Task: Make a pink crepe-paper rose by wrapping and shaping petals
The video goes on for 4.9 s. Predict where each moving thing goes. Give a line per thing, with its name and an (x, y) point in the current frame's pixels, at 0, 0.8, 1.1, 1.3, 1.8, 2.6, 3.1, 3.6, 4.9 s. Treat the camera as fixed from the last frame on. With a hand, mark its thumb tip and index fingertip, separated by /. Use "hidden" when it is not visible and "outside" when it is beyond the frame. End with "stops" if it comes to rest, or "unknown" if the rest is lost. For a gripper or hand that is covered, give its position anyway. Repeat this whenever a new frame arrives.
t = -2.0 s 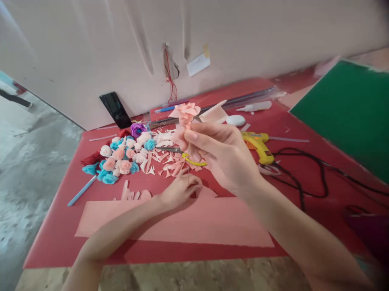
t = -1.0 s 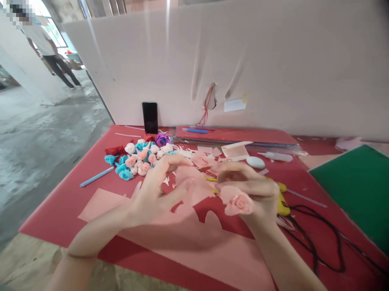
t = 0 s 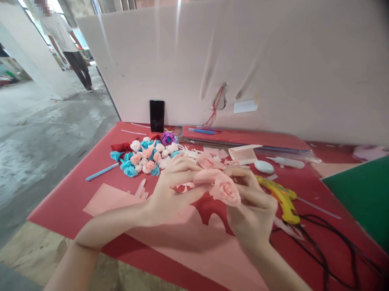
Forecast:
pink crepe-paper rose: (227, 192) (226, 198) (227, 205) (227, 206) (231, 202) (224, 205) (222, 205) (221, 208) (214, 185)
pink crepe-paper petal: (208, 177) (215, 186) (223, 191) (224, 190) (226, 184) (219, 193) (218, 193) (224, 192) (212, 173)
left hand: (207, 180)/(219, 181) (210, 192)/(222, 199) (216, 199)/(234, 200) (212, 200)/(227, 196) (218, 197)/(223, 194) (220, 200)/(218, 205) (218, 198)/(218, 205) (219, 209)/(214, 214) (213, 188)/(200, 206)
right hand: (215, 184)/(212, 189) (217, 187)/(212, 199) (216, 186)/(212, 197) (219, 186)/(217, 205) (219, 188)/(213, 197) (212, 188)/(216, 204) (211, 191)/(214, 206) (212, 195)/(221, 217) (211, 187)/(208, 191)

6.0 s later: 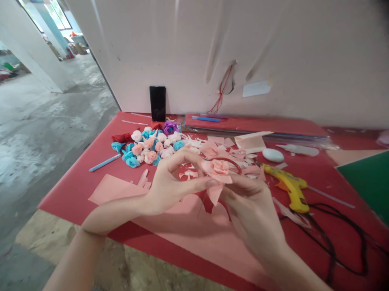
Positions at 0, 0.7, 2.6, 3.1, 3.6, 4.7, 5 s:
pink crepe-paper rose: (218, 171) (212, 174) (205, 188) (199, 191) (200, 194) (196, 198) (192, 198)
left hand: (222, 182)/(205, 175) (216, 178)/(210, 187) unknown
right hand: (207, 186)/(209, 183) (203, 189)/(205, 189) (217, 214)/(212, 210) (214, 222)/(203, 215) (219, 217)/(204, 216) (216, 204)/(215, 213) (222, 198)/(211, 217)

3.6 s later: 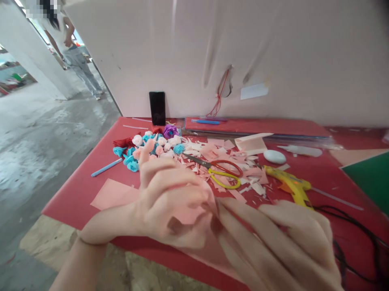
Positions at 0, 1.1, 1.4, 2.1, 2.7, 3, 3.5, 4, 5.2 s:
pink crepe-paper rose: (198, 198) (194, 201) (189, 202) (193, 217) (189, 200) (190, 200) (193, 200) (194, 188) (209, 220)
left hand: (211, 221)/(212, 199) (208, 218)/(237, 180) (203, 214)/(242, 201) (205, 217)/(230, 246) (202, 201)/(233, 196) (203, 198)/(229, 197) (200, 202)/(230, 197) (201, 189)/(218, 184) (211, 208)/(211, 217)
right hand: (218, 221)/(202, 220) (214, 207)/(213, 216) (219, 202)/(208, 221) (219, 208)/(208, 220) (218, 200)/(209, 208) (219, 201)/(207, 203) (223, 202)/(209, 205) (218, 192)/(204, 186) (225, 200)/(214, 210)

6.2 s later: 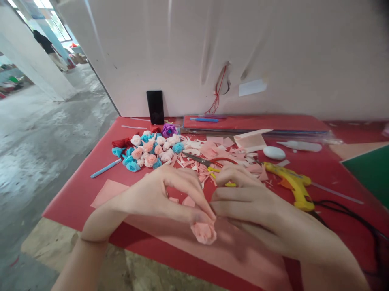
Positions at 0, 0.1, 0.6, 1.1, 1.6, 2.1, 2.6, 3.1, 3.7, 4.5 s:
pink crepe-paper rose: (204, 230) (203, 230) (205, 227) (205, 227) (205, 230) (206, 226) (228, 200) (231, 211) (227, 223) (212, 223)
left hand: (210, 221)/(211, 228) (211, 219)/(209, 227) (210, 210)/(213, 220) (208, 217)/(211, 223) (206, 214)/(204, 223) (217, 217)/(214, 231) (199, 169)/(216, 183) (213, 199)/(218, 208) (218, 209)/(214, 217) (217, 236)/(212, 232)
right hand: (221, 202)/(221, 227) (220, 202)/(222, 227) (223, 203)/(222, 227) (222, 206)/(217, 226) (223, 207)/(219, 228) (222, 202)/(220, 227) (223, 193)/(226, 212) (218, 206)/(212, 209) (225, 191)/(212, 205) (231, 199)/(226, 214)

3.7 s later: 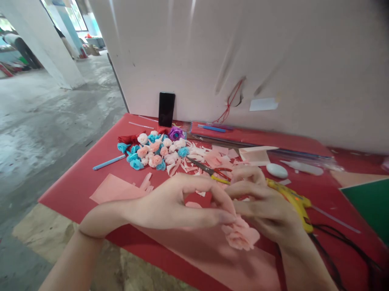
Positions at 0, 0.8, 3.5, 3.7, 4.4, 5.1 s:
pink crepe-paper rose: (241, 234) (223, 232) (217, 199) (219, 197) (209, 217) (205, 217)
left hand: (234, 219)/(231, 226) (228, 246)/(225, 241) unknown
right hand: (238, 202)/(222, 214) (245, 211)/(236, 224) (228, 222)/(233, 255) (229, 219)/(227, 233) (250, 233)/(227, 236) (249, 234)/(224, 238)

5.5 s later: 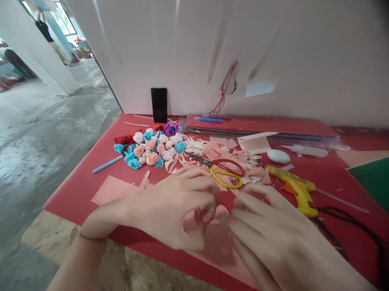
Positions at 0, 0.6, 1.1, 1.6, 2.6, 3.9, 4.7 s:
pink crepe-paper rose: (201, 215) (211, 214) (223, 223) (232, 229) (223, 232) (235, 208) (229, 205)
left hand: (197, 219)/(201, 226) (217, 198)/(217, 220) (219, 210)/(220, 221) (227, 230)/(216, 228) (227, 253)/(219, 237) (221, 188)/(224, 202) (219, 188)/(214, 197)
right hand: (241, 226)/(220, 233) (238, 194)/(222, 208) (230, 197)/(217, 204) (235, 200)/(218, 208) (237, 212)/(214, 218) (226, 195)/(221, 203) (227, 187)/(220, 200)

